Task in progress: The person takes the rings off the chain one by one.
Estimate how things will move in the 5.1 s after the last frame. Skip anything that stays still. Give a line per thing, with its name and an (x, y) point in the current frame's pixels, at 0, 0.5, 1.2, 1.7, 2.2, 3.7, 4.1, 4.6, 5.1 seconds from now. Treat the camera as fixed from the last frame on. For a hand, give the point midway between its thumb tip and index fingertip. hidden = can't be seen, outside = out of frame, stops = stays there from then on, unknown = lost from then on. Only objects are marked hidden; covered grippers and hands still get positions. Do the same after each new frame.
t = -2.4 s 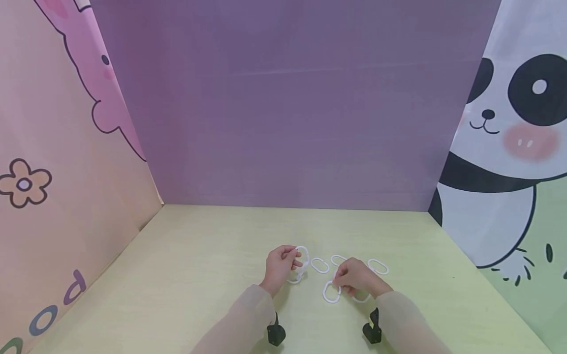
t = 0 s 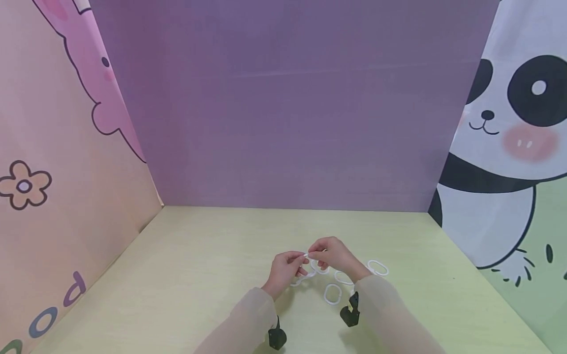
white plastic ring: hidden hidden (311, 257) (311, 246) (310, 240) (302, 246) (302, 247) (305, 248) (309, 252)
white plastic ring chain: (307, 268) (307, 269) (304, 273) (302, 266) (304, 263) (305, 259) stops
right hand: (319, 252) (319, 253) (323, 247) (327, 237) (327, 234) (320, 246) (320, 246) (322, 247) (325, 250)

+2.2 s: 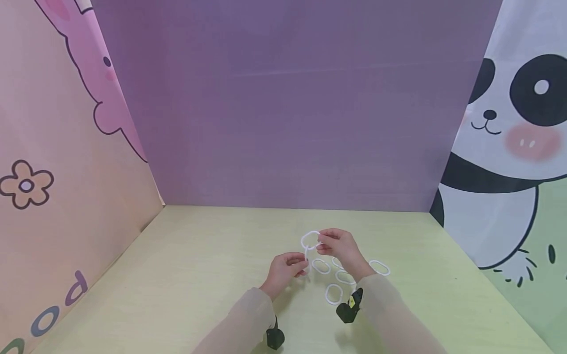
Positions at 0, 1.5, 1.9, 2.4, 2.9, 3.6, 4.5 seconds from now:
white plastic ring: (311, 240) (303, 246) (303, 246) (306, 247) (310, 252) (311, 268) (312, 282)
left hand: (317, 256) (314, 252) (315, 253) (316, 253) (310, 249) stops
right hand: (328, 233) (321, 245) (321, 246) (323, 246) (326, 250) (328, 262) (326, 271)

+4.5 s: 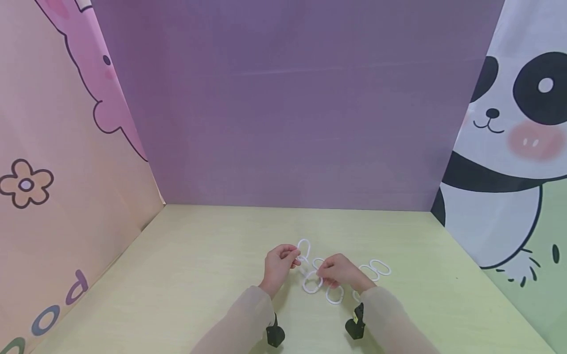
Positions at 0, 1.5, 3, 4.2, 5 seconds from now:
white plastic ring chain: (303, 256) (305, 256) (306, 259) (310, 262) (311, 266)
left hand: (309, 247) (310, 248) (311, 251) (314, 254) (319, 257)
right hand: (328, 271) (321, 266) (327, 253) stops

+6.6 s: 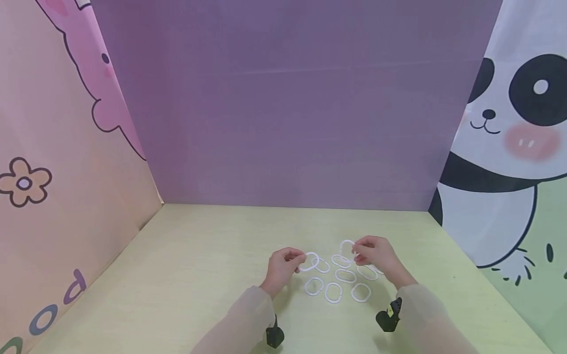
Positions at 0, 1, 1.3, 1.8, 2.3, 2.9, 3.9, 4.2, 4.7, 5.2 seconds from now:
white plastic ring: (348, 250) (382, 265) (385, 272) (388, 282) (389, 289) stops
white plastic ring chain: (308, 262) (309, 261) (308, 261) (308, 260) (308, 261) (306, 263) (299, 273) stops
left hand: (316, 253) (316, 253) (315, 252) (315, 252) (315, 253) (312, 256) (305, 263) (303, 265) stops
right hand: (361, 245) (393, 259) (397, 265) (400, 274) (401, 281) stops

